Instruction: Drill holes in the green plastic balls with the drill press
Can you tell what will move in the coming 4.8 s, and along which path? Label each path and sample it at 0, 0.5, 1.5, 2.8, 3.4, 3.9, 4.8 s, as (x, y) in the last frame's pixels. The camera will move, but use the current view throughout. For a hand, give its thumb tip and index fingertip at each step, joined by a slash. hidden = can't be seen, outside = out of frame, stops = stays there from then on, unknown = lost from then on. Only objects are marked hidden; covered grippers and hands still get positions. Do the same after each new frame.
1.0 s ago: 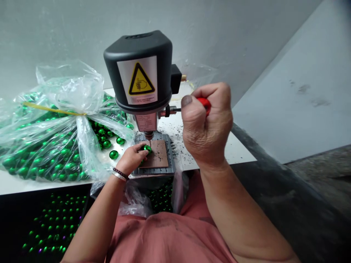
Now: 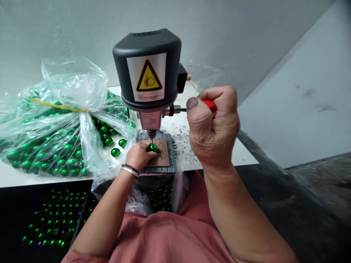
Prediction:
drill press feed lever with red knob: (209, 108) (201, 131) (210, 94) (210, 100) (210, 104) (209, 62) (208, 61)
shiny green plastic ball: hidden hidden hidden (146, 148) (150, 147) (148, 147) (153, 148)
left hand: (156, 153)/(153, 151) (156, 153)/(153, 150) (153, 159)/(152, 150) (150, 149)/(148, 146) (154, 151)/(152, 144) (151, 148)/(149, 144) (157, 153)/(154, 145)
right hand: (193, 101)/(197, 106) (189, 126)/(191, 130) (197, 84)/(198, 98) (196, 93)/(198, 102) (195, 95)/(197, 104) (192, 54)/(203, 71) (191, 49)/(203, 67)

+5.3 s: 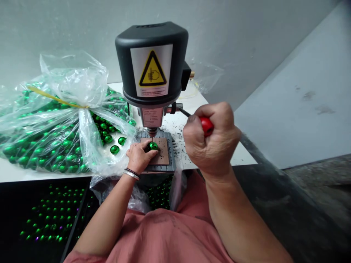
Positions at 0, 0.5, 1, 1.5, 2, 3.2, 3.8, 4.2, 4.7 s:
drill press feed lever with red knob: (206, 126) (199, 136) (192, 146) (217, 84) (216, 89) (211, 49) (215, 53) (206, 128) (199, 138)
shiny green plastic ball: (153, 147) (153, 146) (153, 147) (153, 160) hidden hidden hidden hidden hidden
shiny green plastic ball: (122, 141) (122, 141) (122, 141) (122, 141) (123, 141) (150, 146) stops
left hand: (157, 151)/(155, 143) (156, 150)/(153, 143) (156, 150)/(153, 142) (155, 165)/(154, 154) (123, 144)/(121, 136) (151, 151)/(151, 140) (154, 151)/(155, 144) stops
right hand: (195, 117)/(195, 122) (188, 131)/(188, 130) (182, 140)/(184, 137) (201, 72)/(197, 82) (198, 79)/(199, 89) (195, 34)/(204, 58) (198, 39)/(207, 63) (192, 118)/(194, 123) (186, 133)/(189, 131)

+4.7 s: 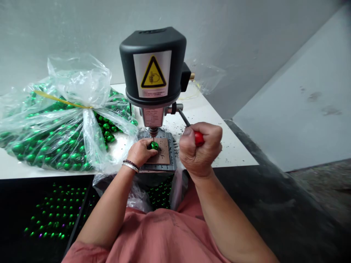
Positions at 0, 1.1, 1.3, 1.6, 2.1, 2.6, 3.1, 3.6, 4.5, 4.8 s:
drill press feed lever with red knob: (198, 138) (213, 96) (214, 97) (214, 99) (216, 77) (213, 60) (212, 104) (203, 131) (193, 145) (212, 106)
shiny green plastic ball: hidden hidden (142, 159) (145, 152) (150, 146) (155, 147) stops
left hand: (156, 151)/(156, 144) (155, 164)/(154, 156) (132, 138)/(145, 149) (144, 151)/(146, 145) (152, 148)/(150, 142) (158, 150)/(156, 142) (158, 150)/(157, 142) (158, 150)/(158, 146) stops
right hand: (186, 133)/(189, 131) (200, 86)/(200, 98) (200, 86)/(201, 97) (199, 89)/(201, 98) (201, 63)/(206, 81) (195, 46)/(207, 67) (197, 92)/(203, 102) (189, 124)/(192, 126) (183, 141)/(186, 138) (196, 102)/(196, 110)

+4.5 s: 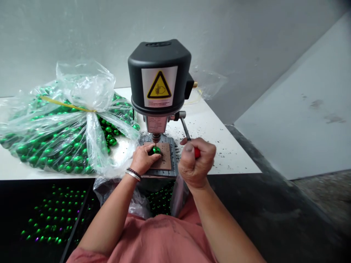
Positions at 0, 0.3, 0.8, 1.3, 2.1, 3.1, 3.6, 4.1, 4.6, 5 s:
drill press feed lever with red knob: (196, 152) (216, 115) (218, 103) (214, 106) (215, 114) (215, 115) (215, 116) (215, 116) (215, 118) (208, 137)
shiny green plastic ball: hidden hidden hidden hidden hidden (125, 140) (146, 151) (153, 150) (157, 150) (157, 150)
shiny green plastic ball: hidden hidden hidden hidden hidden (121, 153) (139, 165) hidden hidden hidden
left hand: (160, 155)/(159, 153) (159, 156)/(159, 152) (144, 165)/(141, 154) (83, 143)/(75, 144) (129, 147)/(127, 140) (123, 140)/(124, 132) (149, 153)/(148, 145) (155, 154)/(154, 146) (159, 155)/(158, 147) (159, 155)/(159, 148)
right hand: (186, 147)/(189, 145) (200, 111)/(199, 118) (202, 93)/(201, 102) (201, 98)/(202, 105) (202, 106)/(203, 112) (200, 108)/(202, 113) (200, 108)/(204, 114) (201, 108)/(204, 114) (200, 111)/(203, 117) (194, 131)/(197, 134)

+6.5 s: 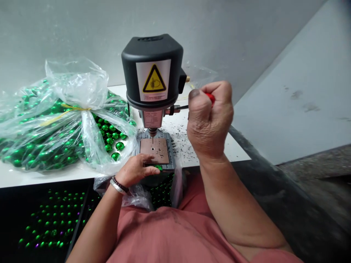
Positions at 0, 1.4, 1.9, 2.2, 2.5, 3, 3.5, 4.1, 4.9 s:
drill press feed lever with red knob: (209, 99) (208, 104) (208, 106) (205, 118) (200, 129) (194, 140) (209, 91) (209, 97) (210, 101)
shiny green plastic ball: (120, 146) (120, 146) (120, 146) (120, 146) (120, 146) (120, 146) (120, 146) (133, 146) (151, 145)
left hand: (159, 168)/(156, 158) (156, 147)/(153, 142) (156, 150)/(152, 141) (155, 150)/(150, 141) (156, 150)/(152, 141) (156, 150)/(151, 142) (155, 154)/(153, 149) (123, 144)/(121, 143) (152, 148)/(151, 141)
right hand: (194, 91)/(196, 101) (193, 97)/(197, 103) (192, 100)/(197, 105) (191, 113)/(193, 116) (188, 124)/(190, 126) (182, 138)/(185, 135) (196, 83)/(196, 96) (195, 89)/(196, 98) (194, 92)/(198, 100)

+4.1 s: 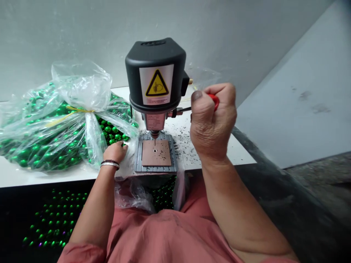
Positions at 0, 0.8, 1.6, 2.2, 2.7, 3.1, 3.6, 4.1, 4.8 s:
drill press feed lever with red knob: (213, 101) (214, 104) (202, 135) (199, 142) (213, 104) (212, 105) (212, 107) (212, 109) (212, 110)
shiny green plastic ball: (135, 147) (153, 147) (156, 149) (156, 149) (153, 150) (155, 188) hidden hidden hidden
shiny green plastic ball: (119, 157) (119, 157) (119, 157) (119, 157) (119, 157) (120, 154) (121, 150) (151, 148) (155, 148)
left hand: (126, 146)/(124, 144) (155, 150)/(154, 143) (157, 152)/(155, 144) (158, 152)/(155, 144) (157, 153)/(154, 148) (126, 152)/(127, 148) (131, 148)/(127, 142) (153, 151)/(150, 144) (157, 153)/(154, 143)
right hand: (199, 92)/(200, 101) (198, 95)/(201, 104) (190, 128)/(193, 129) (186, 138)/(190, 135) (200, 97)/(199, 106) (197, 97)/(200, 105) (197, 99)/(200, 106) (198, 101)/(200, 106) (197, 103)/(199, 107)

